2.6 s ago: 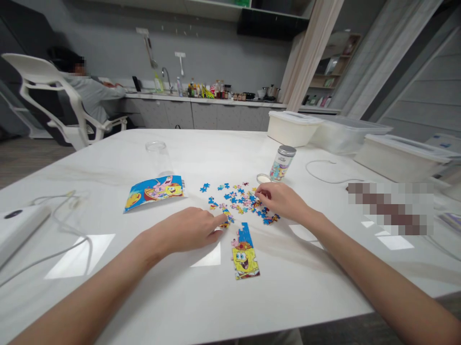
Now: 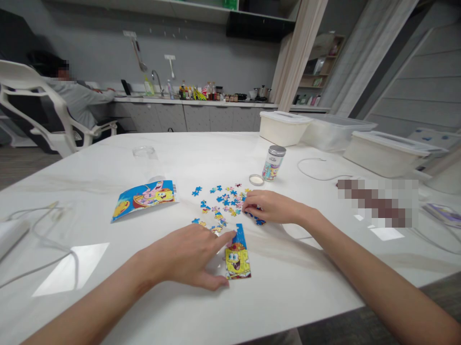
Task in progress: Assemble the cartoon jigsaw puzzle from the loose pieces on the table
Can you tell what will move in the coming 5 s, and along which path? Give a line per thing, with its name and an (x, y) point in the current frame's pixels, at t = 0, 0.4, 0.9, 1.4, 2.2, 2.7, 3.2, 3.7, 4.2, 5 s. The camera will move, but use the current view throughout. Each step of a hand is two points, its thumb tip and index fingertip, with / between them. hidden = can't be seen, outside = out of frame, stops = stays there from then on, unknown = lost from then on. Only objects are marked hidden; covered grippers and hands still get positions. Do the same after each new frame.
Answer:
left hand: (224, 284)/(231, 241) (221, 273)/(224, 229) (226, 276)/(228, 233) (227, 276)/(228, 240) (227, 273)/(228, 235) (220, 255)/(221, 226) (213, 236)/(213, 224) (207, 225)/(206, 213) (177, 204)/(177, 211) (188, 205)/(186, 205)
right hand: (248, 209)/(244, 215) (247, 210)/(243, 216) (246, 212)/(244, 218) (244, 215)/(242, 222) (246, 214)/(244, 220) (258, 193)/(255, 196) (259, 192)/(257, 197) (254, 194)/(251, 196) (255, 193)/(252, 193) (253, 196)/(250, 198)

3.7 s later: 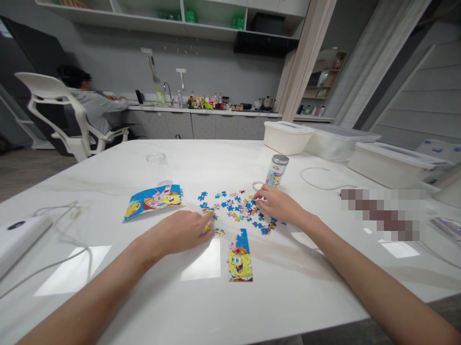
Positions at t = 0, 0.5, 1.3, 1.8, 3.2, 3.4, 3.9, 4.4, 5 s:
blue puzzle piece: hidden hidden hidden (244, 221) (244, 230) (244, 231) (246, 232) (243, 213) hidden
left hand: (212, 229)/(211, 217) (184, 207)/(184, 214) (194, 208)/(192, 208) (207, 213)/(204, 217) (239, 281)/(242, 252) (239, 280)/(243, 251) (238, 282)/(242, 253) (239, 283)/(242, 252) (237, 283)/(234, 257)
right hand: (258, 200)/(255, 202) (258, 199)/(256, 199) (257, 203)/(254, 204) (249, 222)/(245, 226) (246, 227)/(246, 230) (245, 233)/(246, 231) (246, 231)/(246, 233) (245, 217)/(242, 217) (256, 201)/(253, 204)

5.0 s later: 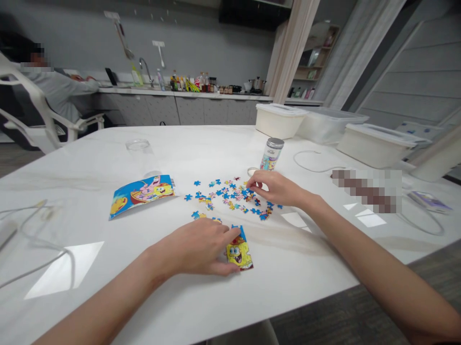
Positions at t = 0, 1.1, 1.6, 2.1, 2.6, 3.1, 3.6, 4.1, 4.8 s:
blue puzzle piece: hidden hidden hidden hidden hidden (187, 197) (187, 197) (191, 195) (196, 191)
left hand: (236, 269)/(232, 245) (233, 253)/(227, 244) (234, 248)/(226, 238) (231, 242)/(221, 235) (221, 235)/(204, 245) (188, 217)/(174, 232) (180, 208)/(181, 203) (192, 192)/(194, 183) (200, 192)/(194, 183)
right hand: (251, 188)/(248, 191) (250, 187)/(246, 189) (253, 191)/(245, 193) (247, 198)/(244, 200) (250, 182)/(244, 187) (254, 222)/(255, 225) (252, 225)/(253, 227) (248, 193)/(249, 197) (248, 192)/(246, 195)

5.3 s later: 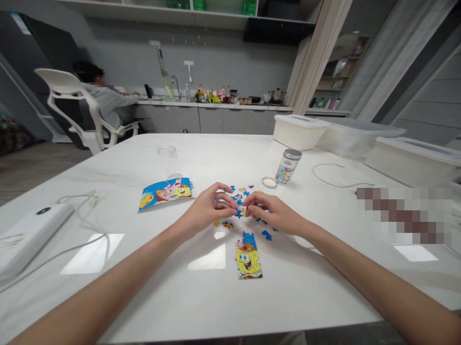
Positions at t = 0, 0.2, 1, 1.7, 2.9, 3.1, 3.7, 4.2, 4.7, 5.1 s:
blue puzzle piece: (238, 209) (241, 208) (243, 213) (226, 206) hidden hidden hidden hidden hidden hidden
blue edge puzzle piece: hidden hidden hidden hidden (262, 208) (255, 221) (251, 229) stops
left hand: (239, 212)/(231, 195) (241, 209)/(235, 194) (242, 211)/(232, 200) (225, 203)/(217, 197) (212, 196)/(213, 198) (222, 207)/(229, 205) (239, 266)/(244, 254) (238, 267)/(244, 254) (236, 266)/(245, 254) (239, 247)/(240, 245)
right hand: (249, 209)/(243, 209) (245, 209)/(243, 209) (243, 217)/(248, 214) (265, 221)/(264, 222) (260, 206)/(262, 204) (254, 219)/(251, 219) (250, 230)/(249, 229) (252, 230)/(250, 228) (251, 230)/(252, 230) (251, 215)/(254, 220)

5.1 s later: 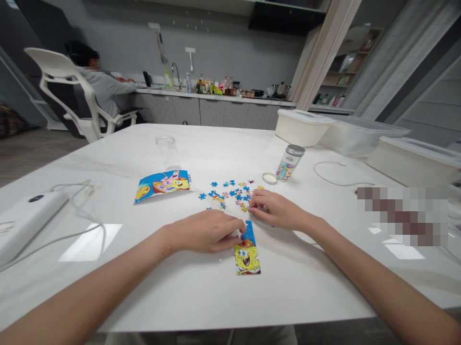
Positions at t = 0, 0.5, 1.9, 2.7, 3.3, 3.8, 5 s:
left hand: (238, 241)/(238, 240) (244, 273)/(255, 252) (250, 281)/(256, 275) (242, 270)/(243, 255) (230, 225)/(230, 226) (221, 207)/(220, 200) (239, 192)/(238, 179)
right hand: (251, 210)/(253, 215) (255, 206)/(253, 211) (257, 205)/(256, 209) (257, 207)/(256, 212) (260, 211)/(257, 213) (263, 202)/(258, 200) (238, 191)/(234, 180)

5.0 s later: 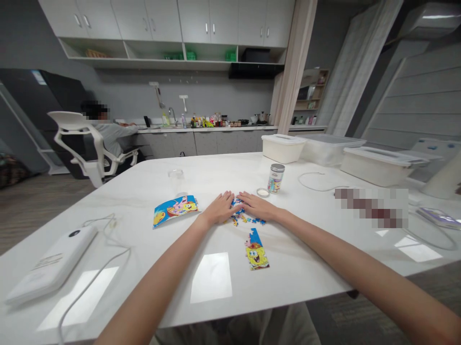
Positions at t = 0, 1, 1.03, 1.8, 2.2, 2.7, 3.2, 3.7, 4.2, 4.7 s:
pink and blue puzzle piece: hidden hidden hidden hidden hidden hidden (261, 220) (253, 211) (251, 223) (250, 223)
right hand: (238, 206)/(233, 198) (246, 209)/(240, 205) (247, 208)/(241, 205) (252, 210)/(248, 210) (251, 212)/(248, 211) (254, 210)/(251, 211) (264, 225)/(260, 223) (253, 215)/(251, 212) (250, 224)/(251, 221) (251, 223)/(246, 222)

